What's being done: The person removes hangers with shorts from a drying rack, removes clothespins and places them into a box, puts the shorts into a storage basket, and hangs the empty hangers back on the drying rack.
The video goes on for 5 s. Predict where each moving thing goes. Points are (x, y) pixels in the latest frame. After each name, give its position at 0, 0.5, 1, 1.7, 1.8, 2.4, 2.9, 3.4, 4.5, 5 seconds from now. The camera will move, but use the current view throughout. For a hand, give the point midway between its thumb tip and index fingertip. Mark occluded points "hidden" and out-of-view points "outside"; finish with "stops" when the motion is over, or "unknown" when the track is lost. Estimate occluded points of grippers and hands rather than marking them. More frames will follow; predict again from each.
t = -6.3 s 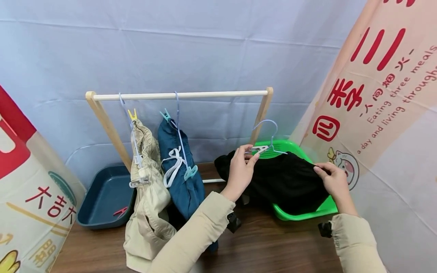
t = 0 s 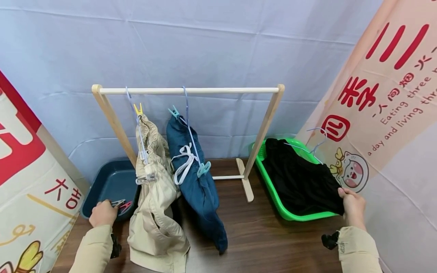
black shorts: hidden hidden hidden (299, 181) (299, 181) (300, 180) (301, 181) (304, 181) (311, 184) (314, 187)
light blue wire hanger: hidden hidden hidden (312, 152) (313, 152) (314, 152) (316, 153) (318, 153) (326, 162) (336, 164)
left hand: (118, 205) (118, 206) (113, 196) (105, 152) (107, 146) (147, 134) (224, 148) (278, 172) (273, 176) (270, 173)

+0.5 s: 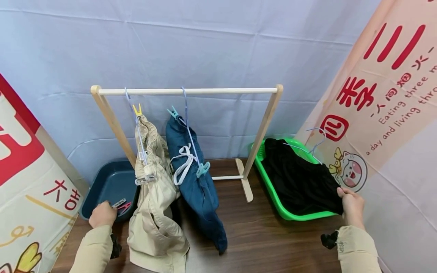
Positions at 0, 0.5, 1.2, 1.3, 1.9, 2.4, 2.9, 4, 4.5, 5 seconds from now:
black shorts: hidden hidden (298, 180) (298, 180) (300, 180) (300, 181) (303, 181) (310, 184) (313, 187) (309, 192)
light blue wire hanger: hidden hidden (311, 152) (312, 152) (313, 152) (315, 152) (317, 153) (324, 162) (335, 163) (313, 169)
left hand: (117, 207) (113, 196) (104, 153) (107, 146) (146, 135) (223, 148) (277, 172) (273, 176) (270, 173) (274, 172)

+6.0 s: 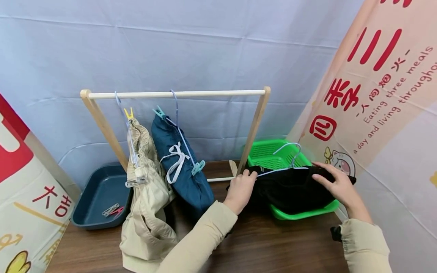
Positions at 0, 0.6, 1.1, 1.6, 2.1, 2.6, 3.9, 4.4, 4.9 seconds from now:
black shorts: (294, 190) (290, 190) (293, 191) (293, 192) (294, 193) (296, 193) (293, 193) (285, 195) (279, 197)
light blue wire hanger: (292, 167) (284, 167) (285, 167) (282, 167) (285, 168) (286, 167) (282, 167) (282, 166) (283, 170)
left hand: (259, 179) (259, 176) (260, 176) (265, 175) (265, 177) (269, 176) (265, 176) (265, 181) (266, 181)
right hand: (318, 169) (307, 169) (322, 169) (322, 167) (328, 171) (335, 168) unknown

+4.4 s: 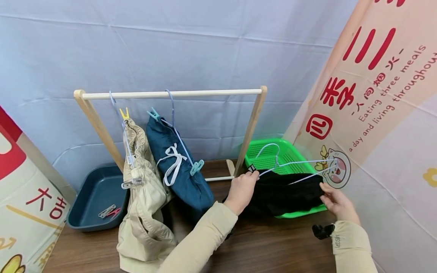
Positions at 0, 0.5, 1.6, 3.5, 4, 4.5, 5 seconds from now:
black shorts: (281, 194) (275, 196) (280, 192) (265, 185) stops
light blue wire hanger: (278, 165) (279, 169) (315, 170) hidden hidden (294, 162) (284, 160)
left hand: (261, 180) (262, 180) (270, 172) (110, 111) (86, 121) (105, 124) (109, 129)

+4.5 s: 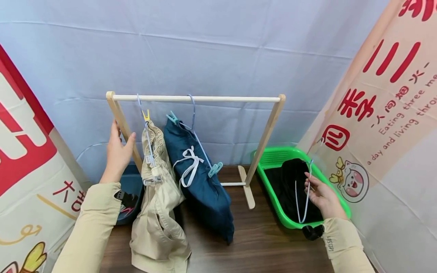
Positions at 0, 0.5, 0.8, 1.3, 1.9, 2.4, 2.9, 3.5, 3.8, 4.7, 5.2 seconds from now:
light blue wire hanger: (309, 171) (300, 168) (293, 161) (279, 160) (261, 153) (271, 129) (271, 130) (269, 132) stops
right hand: (311, 174) (303, 170) (294, 170) (279, 175) (266, 172) (275, 150) (275, 147) (271, 149) (270, 149) (261, 142) (235, 153)

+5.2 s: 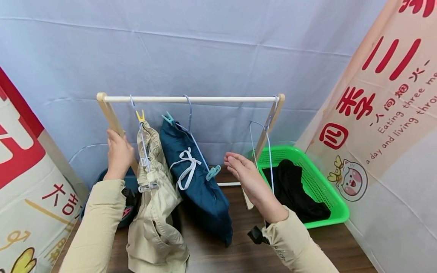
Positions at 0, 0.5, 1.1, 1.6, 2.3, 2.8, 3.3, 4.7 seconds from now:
dark blue shorts with white drawstring: (195, 182) (195, 182) (195, 182) (195, 182) (199, 176) (214, 175) (239, 177) (284, 197)
light blue wire hanger: (190, 132) (190, 132) (190, 132) (190, 132) (198, 127) (219, 136) (251, 143) (320, 166)
teal clothespin: (168, 118) (168, 118) (168, 118) (168, 118) (176, 110) (194, 109) (219, 112) (255, 155)
teal clothespin: (213, 173) (213, 173) (213, 173) (213, 173) (219, 175) (241, 188) (276, 198) hidden
right hand: (233, 155) (221, 149) (205, 155) (206, 156) (214, 155) (235, 166) (268, 172) (344, 182)

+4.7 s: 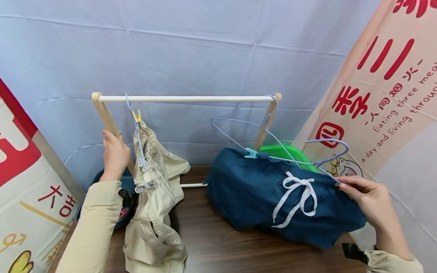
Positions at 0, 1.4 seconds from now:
dark blue shorts with white drawstring: (281, 196) (300, 219)
light blue wire hanger: (316, 165) (322, 182)
teal clothespin: (252, 154) (276, 172)
right hand: (340, 181) (347, 201)

